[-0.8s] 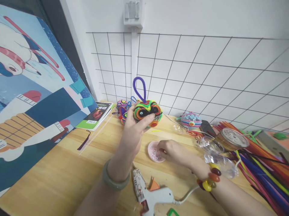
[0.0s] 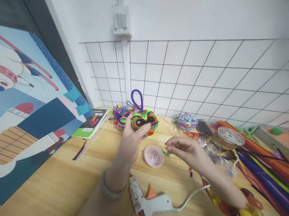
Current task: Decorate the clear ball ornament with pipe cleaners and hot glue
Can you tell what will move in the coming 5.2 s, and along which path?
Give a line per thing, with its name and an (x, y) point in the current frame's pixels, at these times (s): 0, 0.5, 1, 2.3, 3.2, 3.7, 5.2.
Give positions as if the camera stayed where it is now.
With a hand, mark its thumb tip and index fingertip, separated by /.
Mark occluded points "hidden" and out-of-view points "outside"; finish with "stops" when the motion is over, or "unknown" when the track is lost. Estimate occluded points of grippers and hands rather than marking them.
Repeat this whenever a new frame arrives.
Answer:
colorful pipe cleaner ball ornament with purple loop: (144, 122) (172, 139) (175, 141) (176, 144) stops
tiny rhinestone bead: (166, 148) hidden hidden (192, 151) (190, 150) stops
left hand: (150, 123)/(140, 112) (182, 144)/(165, 123) (186, 146)/(167, 125) (190, 154)/(170, 129) (191, 154)/(172, 129) (186, 150)/(171, 128) (188, 150)/(172, 130)
right hand: (166, 148)/(165, 148) (208, 154)/(204, 151) (216, 147)/(207, 140) (193, 152)/(191, 152) stops

